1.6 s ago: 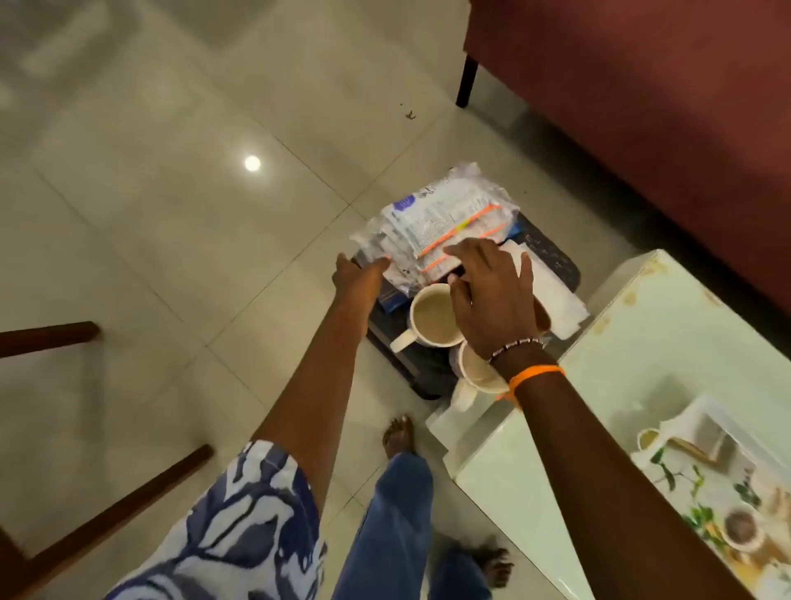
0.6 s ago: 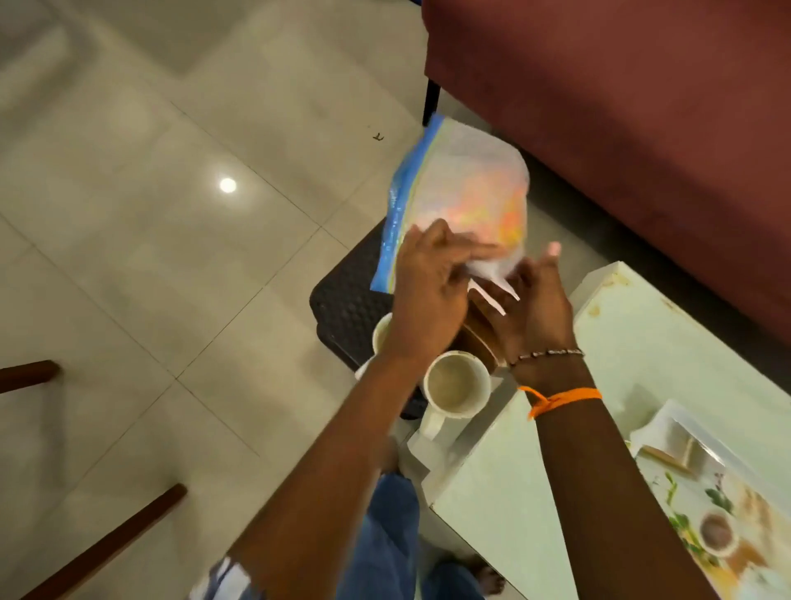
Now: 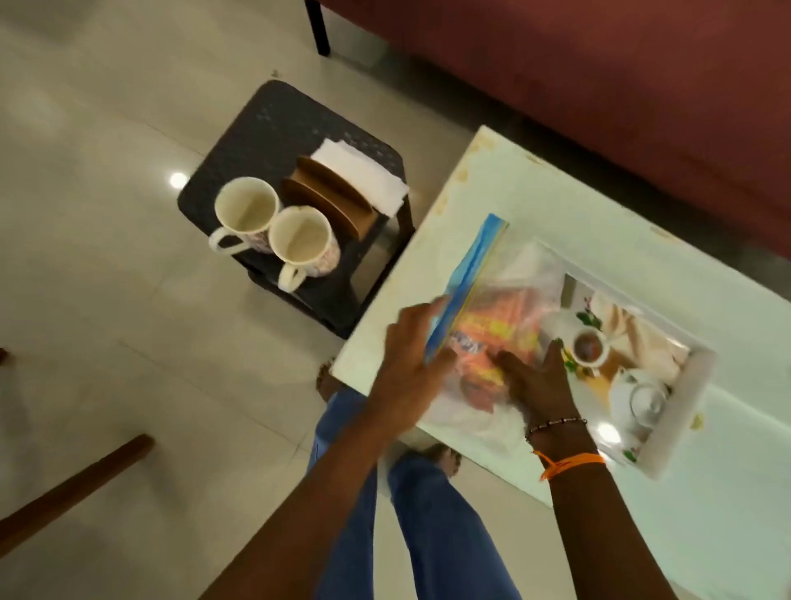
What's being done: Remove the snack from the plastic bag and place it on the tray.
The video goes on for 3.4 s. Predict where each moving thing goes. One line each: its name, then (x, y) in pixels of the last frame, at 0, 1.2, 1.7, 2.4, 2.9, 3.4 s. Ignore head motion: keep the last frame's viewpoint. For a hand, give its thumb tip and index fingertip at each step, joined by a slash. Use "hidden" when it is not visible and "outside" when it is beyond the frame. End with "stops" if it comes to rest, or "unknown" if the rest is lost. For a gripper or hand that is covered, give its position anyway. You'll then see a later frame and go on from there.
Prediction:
clear zip bag with blue seal: (497, 332) (508, 376) (525, 375) (579, 380) (608, 395) (593, 392)
orange Kurkure snack packet: hidden hidden hidden (588, 370) (663, 416) (650, 436)
left hand: (462, 347)/(453, 299) (438, 331)/(436, 345) (473, 364)/(468, 367) (574, 376)/(584, 390) (592, 401)/(603, 413) (570, 390)/(579, 402)
right hand: (487, 354)/(517, 323) (593, 368)/(598, 352) unknown

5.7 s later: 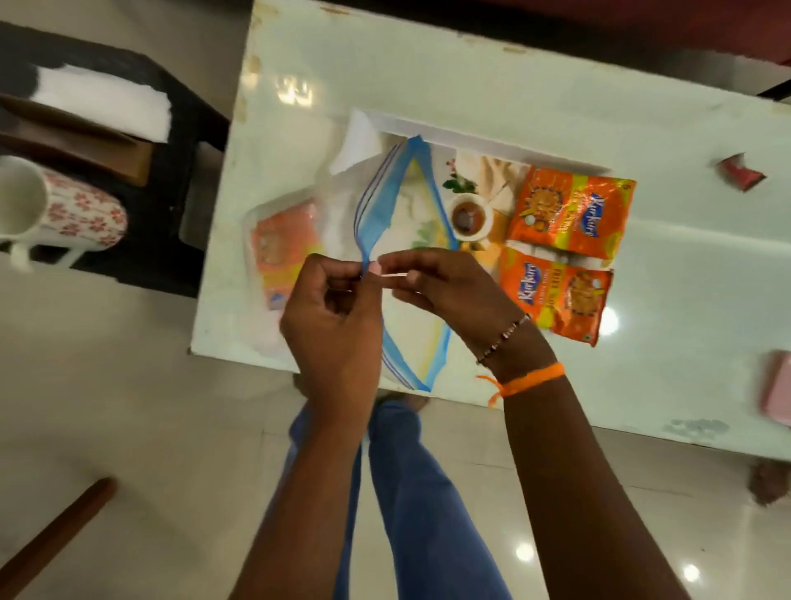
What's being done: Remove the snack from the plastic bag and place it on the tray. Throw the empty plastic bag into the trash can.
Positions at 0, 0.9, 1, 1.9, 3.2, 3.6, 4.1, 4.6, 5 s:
clear zip bag with blue seal: (352, 247) (223, 300) (235, 287) (356, 295) (229, 289) (322, 250) (365, 236) (357, 261) (352, 286)
orange Kurkure snack packet: hidden hidden (315, 262) (462, 276) (461, 265) stops
orange Kurkure snack packet: hidden hidden hidden (294, 259) (305, 259) (471, 246) (489, 164) (491, 175) (491, 175)
left hand: (371, 258)/(365, 269) (265, 283)/(247, 302) (286, 278)/(268, 297) (347, 278)/(341, 289) (278, 291)/(269, 300) (351, 244)/(345, 251) (382, 248)/(381, 247) (330, 229)/(329, 204) (298, 218)/(283, 229)

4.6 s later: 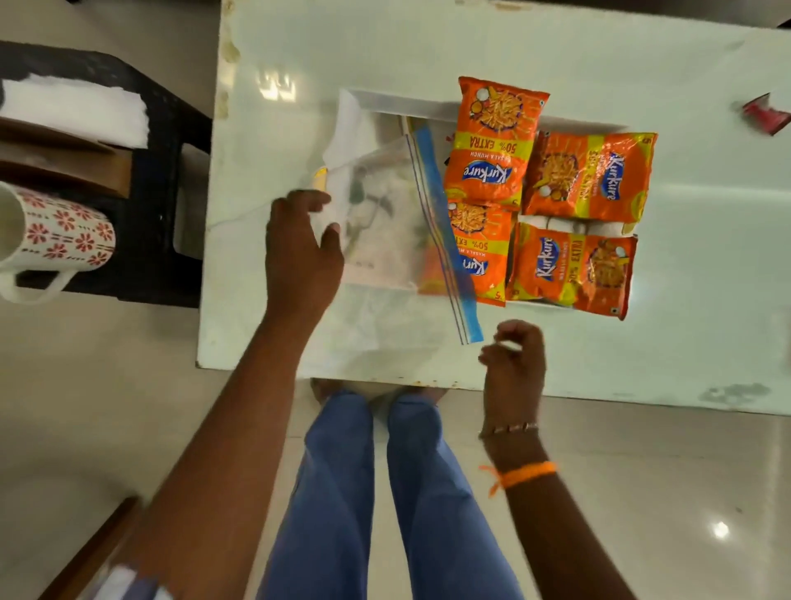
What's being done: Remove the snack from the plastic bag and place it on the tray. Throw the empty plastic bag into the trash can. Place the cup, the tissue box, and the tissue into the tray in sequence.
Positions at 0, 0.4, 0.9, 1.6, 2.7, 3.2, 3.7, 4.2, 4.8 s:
clear zip bag with blue seal: (365, 254) (367, 277) (412, 317) (687, 423) outside outside outside outside outside
left hand: (330, 223)/(326, 195) (294, 214)/(280, 228) (316, 307)/(344, 247) (656, 425)/(663, 357) outside outside outside outside (735, 412)/(772, 398)
right hand: (486, 353)/(491, 328) (395, 358)/(432, 354) (477, 380)/(510, 334) (642, 566)/(635, 525) outside outside outside outside outside

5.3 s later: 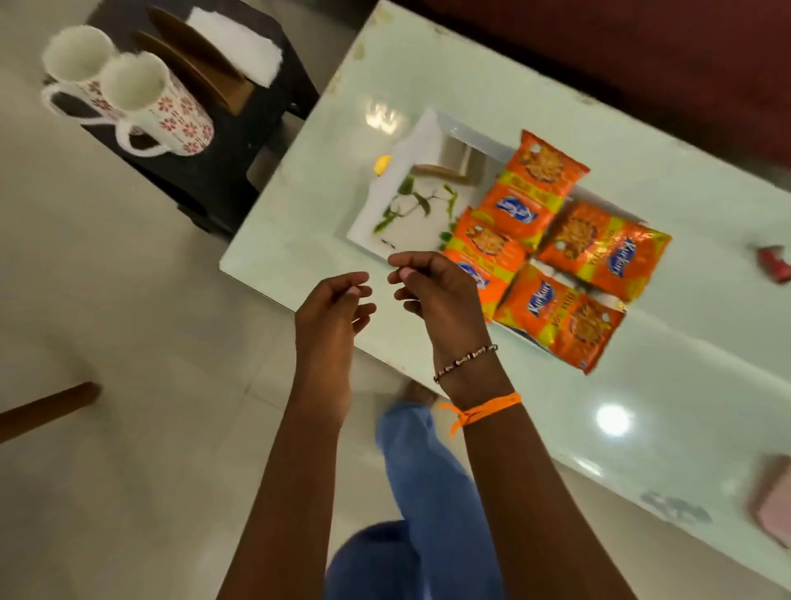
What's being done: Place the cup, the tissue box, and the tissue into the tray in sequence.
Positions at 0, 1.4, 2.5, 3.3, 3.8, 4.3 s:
white mug with red flowers: (82, 68) (45, 39) (395, 190) (407, 216) (408, 225) (408, 225)
white mug with red flowers: (157, 104) (218, 132) (471, 237) (470, 252) stops
left hand: (353, 293)/(373, 276) (75, 101)/(93, 117) (367, 226)/(364, 235) (381, 243)/(381, 243) (250, 156)/(254, 148) (160, 99)/(157, 86)
right hand: (403, 275)/(388, 263) (146, 134)/(153, 149) (433, 257)/(429, 272) (433, 275)/(440, 283) (308, 153)/(310, 158) (186, 64)/(209, 30)

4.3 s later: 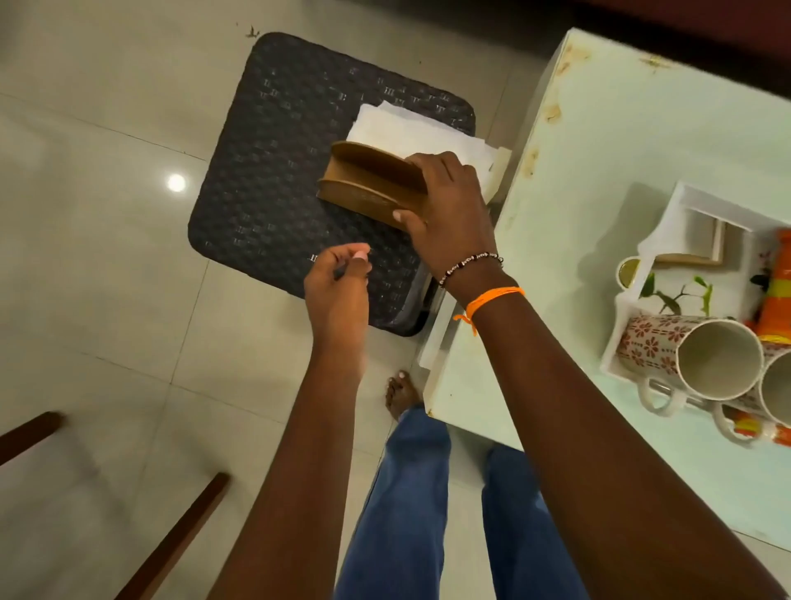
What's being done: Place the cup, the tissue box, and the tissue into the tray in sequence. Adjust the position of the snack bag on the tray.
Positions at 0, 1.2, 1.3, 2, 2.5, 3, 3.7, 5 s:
orange Kurkure snack packet: (777, 287) (777, 287) (777, 287) (777, 287) (777, 287) (777, 287) (777, 287) outside
brown wooden tissue holder: (377, 183) (739, 294) (739, 297) (746, 307) stops
folded white tissue: (423, 139) (423, 139) (423, 139) (423, 139) (419, 144) (610, 256) (776, 314) (780, 314)
left hand: (361, 252)/(369, 245) (735, 296)/(707, 278) (736, 292)/(710, 298) (558, 261)/(563, 252) (405, 226)/(417, 225) (544, 250)/(536, 229) (683, 304)/(685, 282) outside
right hand: (392, 204)/(411, 149) (781, 333)/outside (783, 338)/outside (641, 273)/(641, 248) (437, 164)/(455, 170) (636, 275)/(650, 248) outside outside

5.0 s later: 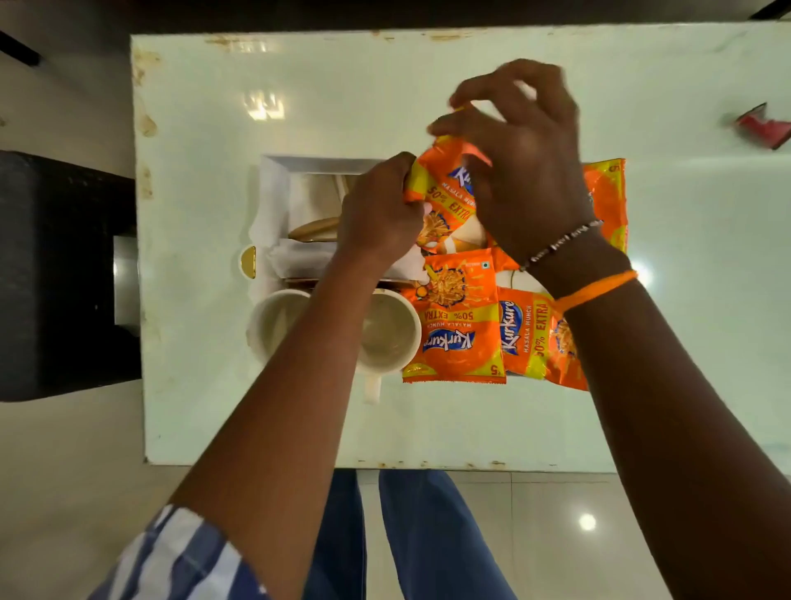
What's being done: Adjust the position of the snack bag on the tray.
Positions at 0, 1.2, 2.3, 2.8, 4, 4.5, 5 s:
orange Kurkure snack packet: (545, 338) (545, 338) (545, 338) (599, 327) stops
orange Kurkure snack packet: (603, 204) (603, 204) (603, 204) (603, 204) (608, 217) (599, 220) (599, 220)
orange Kurkure snack packet: (455, 317) (469, 321) (517, 357) (499, 393) (468, 361) stops
orange Kurkure snack packet: (449, 195) (422, 167) (422, 167) (422, 167) (422, 167) (429, 164) (485, 169)
left hand: (432, 196)/(417, 174) (424, 332)/(427, 302) (473, 369)/(484, 365) (461, 388)/(505, 341) (495, 352)/(504, 305) (414, 219)/(395, 185) (443, 232)/(444, 177)
right hand: (477, 139)/(437, 123) (514, 284)/(517, 254) (574, 338)/(612, 336) (635, 329)/(655, 314) (549, 244)/(527, 225) (451, 231)/(465, 185) (520, 229)/(524, 182)

